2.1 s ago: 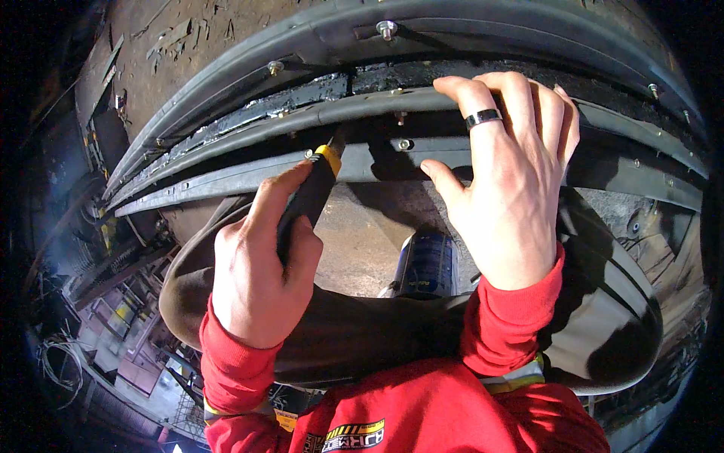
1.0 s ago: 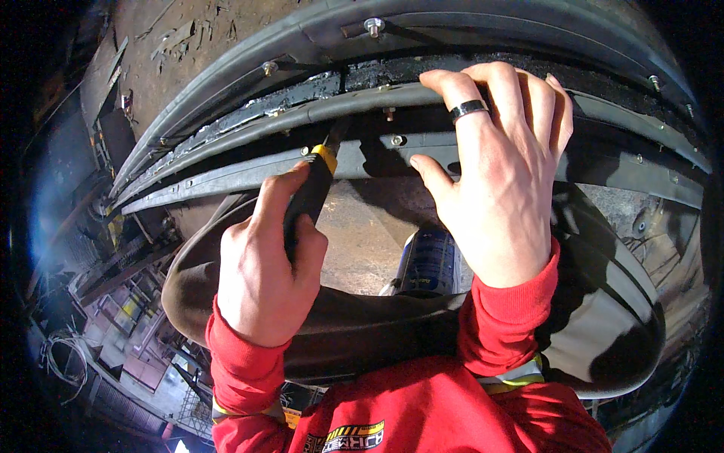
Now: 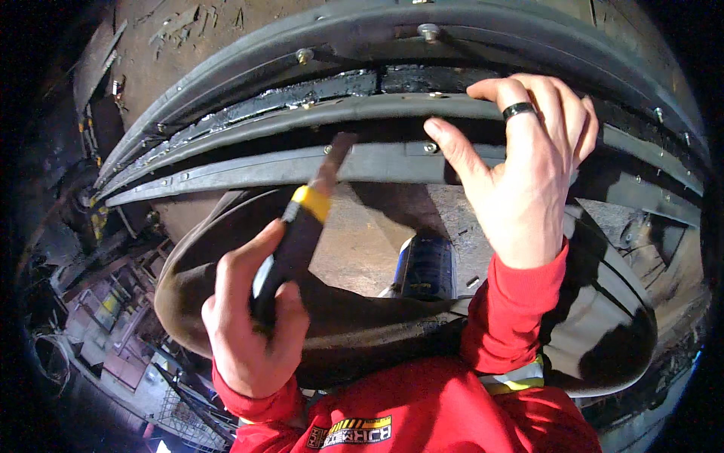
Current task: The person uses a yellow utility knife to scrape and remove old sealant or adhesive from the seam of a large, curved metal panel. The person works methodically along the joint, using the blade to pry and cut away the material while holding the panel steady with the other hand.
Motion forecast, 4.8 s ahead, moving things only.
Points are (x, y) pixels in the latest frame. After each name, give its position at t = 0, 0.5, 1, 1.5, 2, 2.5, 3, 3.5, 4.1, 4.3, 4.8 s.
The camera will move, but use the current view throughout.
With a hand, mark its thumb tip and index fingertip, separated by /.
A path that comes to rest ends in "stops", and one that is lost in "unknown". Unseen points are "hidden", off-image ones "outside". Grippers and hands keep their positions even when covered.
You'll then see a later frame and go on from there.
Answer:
yellow and black utility knife: (297, 238) (285, 270) (263, 249) (241, 252) (274, 227) (301, 166) (310, 147) (318, 129) (326, 151) (332, 137) (331, 139)
left hand: (279, 293)/(269, 232) (273, 314)/(248, 260) (259, 303)/(217, 249) (208, 327)/(176, 275) (220, 301)/(180, 250) (254, 206)/(204, 189) (288, 153)/(230, 167) (304, 147)/(275, 123) (308, 184)/(304, 120) (315, 163)/(314, 113) (310, 145)/(314, 119)
right hand: (447, 131)/(487, 85) (434, 123)/outside (444, 107)/(437, 1) (438, 108)/(430, 3) (437, 118)/(421, 3) (436, 119)/(426, 6) (435, 110)/(421, 1) (433, 111)/outside (415, 81)/outside (421, 73)/outside (417, 72)/outside

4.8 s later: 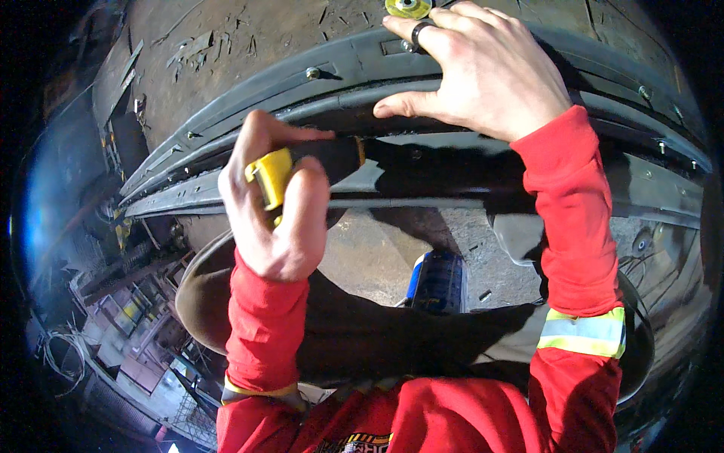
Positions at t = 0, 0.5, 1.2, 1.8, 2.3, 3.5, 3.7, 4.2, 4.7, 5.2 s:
yellow and black utility knife: (317, 162) (324, 147) (317, 164) (323, 152) (325, 140) (315, 212) (324, 229) (321, 226) (313, 269) (331, 260)
left hand: (300, 167)/(304, 146) (302, 133)/(307, 131) (293, 164)/(305, 145) (290, 136)/(321, 141) (299, 113)/(324, 123) (303, 230)/(295, 181) (315, 253)/(301, 206) (315, 250)/(307, 205) (295, 314)/(272, 256) (322, 306)/(298, 257)
right hand: (390, 98)/(411, 16) (391, 97)/(412, 16) (395, 96)/(418, 22) (388, 94)/(414, 22) (414, 73)/(415, 21) (390, 99)/(413, 21) (393, 92)/(416, 25) (395, 91)/(424, 26) (394, 98)/(417, 19) (391, 99)/(415, 17)

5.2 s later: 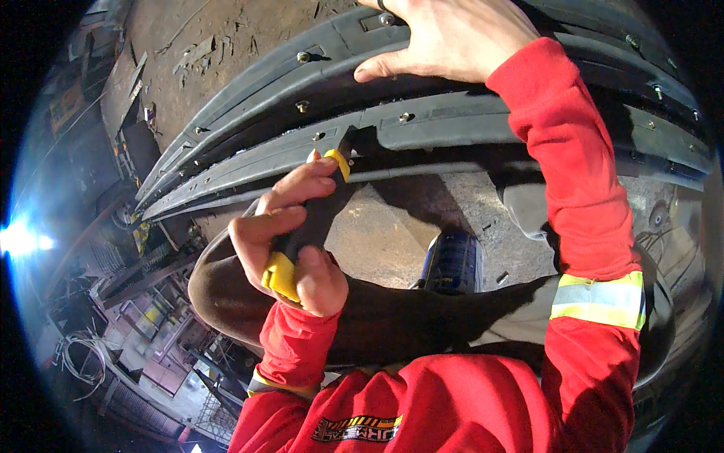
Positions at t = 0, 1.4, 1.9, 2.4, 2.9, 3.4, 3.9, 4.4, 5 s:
yellow and black utility knife: (317, 213) (352, 250) (314, 302) (241, 244) (316, 254) (327, 191) (337, 199) (341, 177) (342, 155)
left hand: (307, 257)/(287, 215) (364, 274)/(346, 260) (325, 317)/(305, 308) (232, 282)/(244, 274) (322, 276)/(333, 268) (312, 196)/(331, 185) (322, 193)/(350, 200) (324, 170)/(344, 175) (330, 157)/(339, 121)
right hand: (371, 67)/outside (372, 62)/outside (376, 59)/outside (417, 103)/(361, 34) (405, 88)/(361, 7) (368, 55)/outside (369, 194)/(356, 226) (353, 181)/(340, 193) (349, 166)/(329, 163)

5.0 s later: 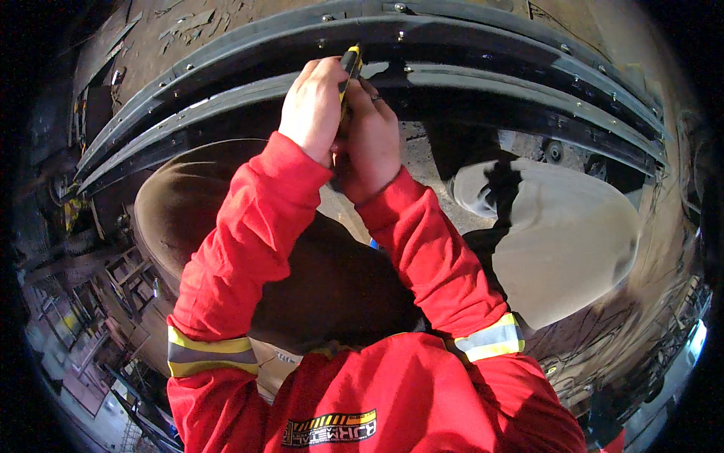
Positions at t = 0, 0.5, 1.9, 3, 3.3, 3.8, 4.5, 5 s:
yellow and black utility knife: (347, 77) (348, 71) (335, 53) (339, 73) (340, 67) (338, 23) (262, 102) (132, 83)
left hand: (337, 76)/(345, 60) (339, 66)/(344, 64) (321, 25)/(331, 42) (321, 72)/(342, 60) (323, 64)/(345, 54) (314, 35)/(325, 16) (263, 134)/(252, 86) (151, 95)/(153, 78)
right hand: (356, 79)/(338, 77) (353, 72)/(335, 70) (341, 53)/(323, 59) (345, 82)/(328, 75) (346, 74)/(329, 67) (348, 41)/(335, 30) (377, 105)/(374, 95) (453, 96)/(480, 72)

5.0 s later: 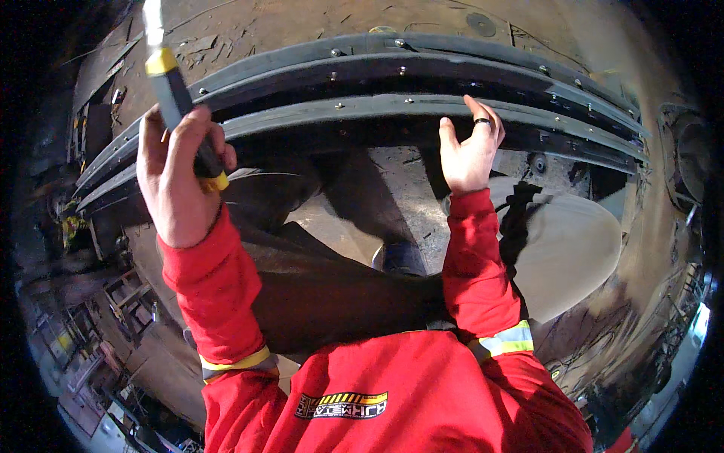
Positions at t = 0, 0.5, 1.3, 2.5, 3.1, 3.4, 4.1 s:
yellow and black utility knife: (175, 100) (127, 106) (240, 39) (369, 16) (453, 48) (469, 52) (505, 32)
blue cylindrical can: (400, 258) (400, 258) (410, 232) (490, 253) (489, 254) (506, 248) (500, 237)
left hand: (197, 113)/(194, 98) (155, 120)/(162, 98) (263, 58)/(252, 40) (411, 44)/(367, 15) (476, 68)/(455, 54) (489, 68)/(472, 57) (514, 55)/(506, 38)
right hand: (445, 122)/(468, 99) (585, 294)/(585, 286) (469, 212)/(473, 210) (503, 223)/(508, 221) (521, 219)/(524, 218) (530, 219)/(533, 217) (546, 227)/(547, 225)

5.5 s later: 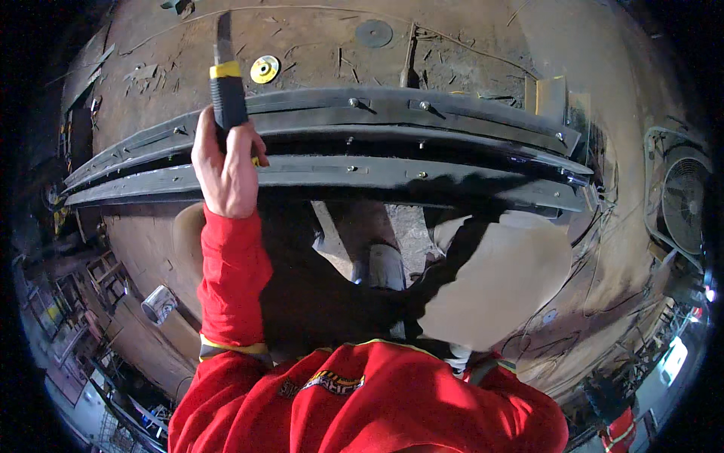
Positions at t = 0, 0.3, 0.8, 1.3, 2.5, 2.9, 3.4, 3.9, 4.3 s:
yellow and black utility knife: (230, 97) (227, 110) (235, 162) (228, 193) (373, 202) (368, 207) (366, 219) (338, 198) (355, 167)
left hand: (241, 118)/(241, 110) (239, 141)/(228, 105) (243, 203)/(220, 160) (231, 223)/(206, 191) (370, 220)/(371, 186) (365, 228)/(364, 193) (362, 243)/(362, 202) (319, 234)/(329, 182) (330, 192)/(352, 155)
right hand: (497, 223)/(502, 222) (497, 222)/(502, 221) (570, 202)/(596, 169) (423, 69)/(443, 77) (427, 105)/(437, 103) (484, 123)/(487, 110) (458, 120)/(465, 110) (448, 83)/(458, 89) (454, 87)/(456, 87)

